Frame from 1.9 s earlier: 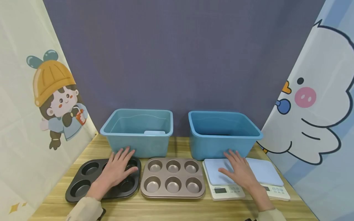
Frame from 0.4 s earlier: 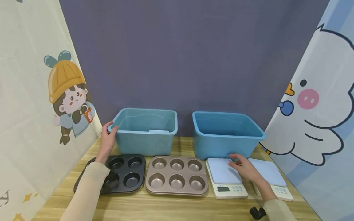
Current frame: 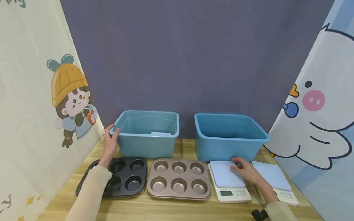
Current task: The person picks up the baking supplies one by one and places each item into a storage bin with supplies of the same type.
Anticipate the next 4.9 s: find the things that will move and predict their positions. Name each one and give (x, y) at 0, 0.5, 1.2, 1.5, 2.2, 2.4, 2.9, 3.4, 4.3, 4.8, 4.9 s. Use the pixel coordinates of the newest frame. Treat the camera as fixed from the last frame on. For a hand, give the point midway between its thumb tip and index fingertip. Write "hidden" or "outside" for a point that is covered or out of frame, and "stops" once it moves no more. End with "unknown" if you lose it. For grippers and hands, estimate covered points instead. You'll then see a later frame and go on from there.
white digital kitchen scale: (229, 181) (229, 181) (229, 181) (230, 182) (231, 181) (232, 181) (232, 178) (232, 174) (228, 169) (224, 163) (222, 161)
right hand: (233, 165) (233, 167) (235, 168) (236, 168) (239, 166) (240, 165) (241, 161) (242, 157) (239, 150) (234, 145) (233, 144)

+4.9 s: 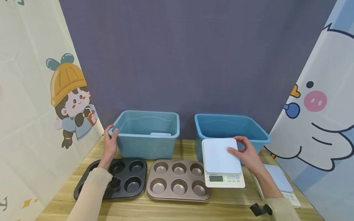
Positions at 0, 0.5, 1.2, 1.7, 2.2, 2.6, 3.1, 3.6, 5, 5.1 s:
white digital kitchen scale: (222, 162) (217, 156) (206, 148) (203, 142) (199, 138) (193, 133) (183, 128) (175, 122) (164, 114) (163, 114)
right hand: (234, 144) (227, 138) (217, 130) (215, 125) (211, 120) (205, 116) (194, 110) (187, 105) (175, 99) (175, 100)

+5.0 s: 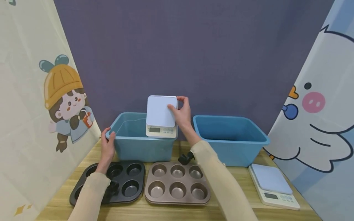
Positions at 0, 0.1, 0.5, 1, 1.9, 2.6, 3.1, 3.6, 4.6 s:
white digital kitchen scale: (161, 117) (161, 116) (158, 118) (155, 123) (152, 132) (158, 132) (159, 136) stops
right hand: (174, 101) (173, 101) (169, 103) (164, 109) (159, 123) (170, 124) (170, 126) (175, 125) (190, 131)

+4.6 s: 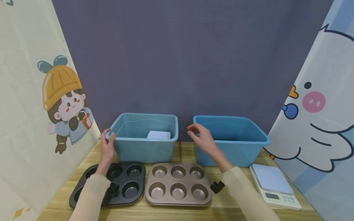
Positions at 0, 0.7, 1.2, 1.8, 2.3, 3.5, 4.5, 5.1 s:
right hand: (189, 131) (205, 137) (214, 142) (228, 150) (239, 154) (272, 166) (280, 171) unknown

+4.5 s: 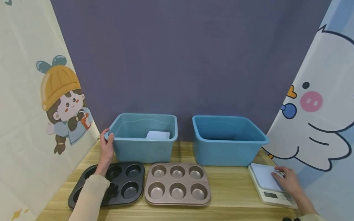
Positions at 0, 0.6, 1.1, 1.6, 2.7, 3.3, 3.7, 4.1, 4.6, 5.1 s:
white digital kitchen scale: (273, 185) (271, 185) (270, 186) (264, 186) (258, 182) (256, 176) (255, 174) (253, 172) (249, 170) (243, 165)

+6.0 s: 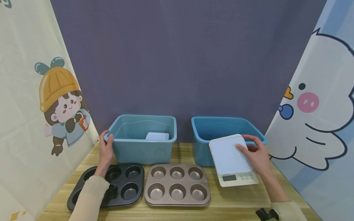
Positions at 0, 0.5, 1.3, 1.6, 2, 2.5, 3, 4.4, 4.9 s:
white digital kitchen scale: (233, 160) (229, 157) (220, 152) (216, 151) (211, 146) (200, 138) (189, 126) (165, 115) (160, 122)
right hand: (243, 141) (239, 137) (230, 132) (226, 131) (220, 126) (209, 117) (197, 105) (175, 98) (169, 106)

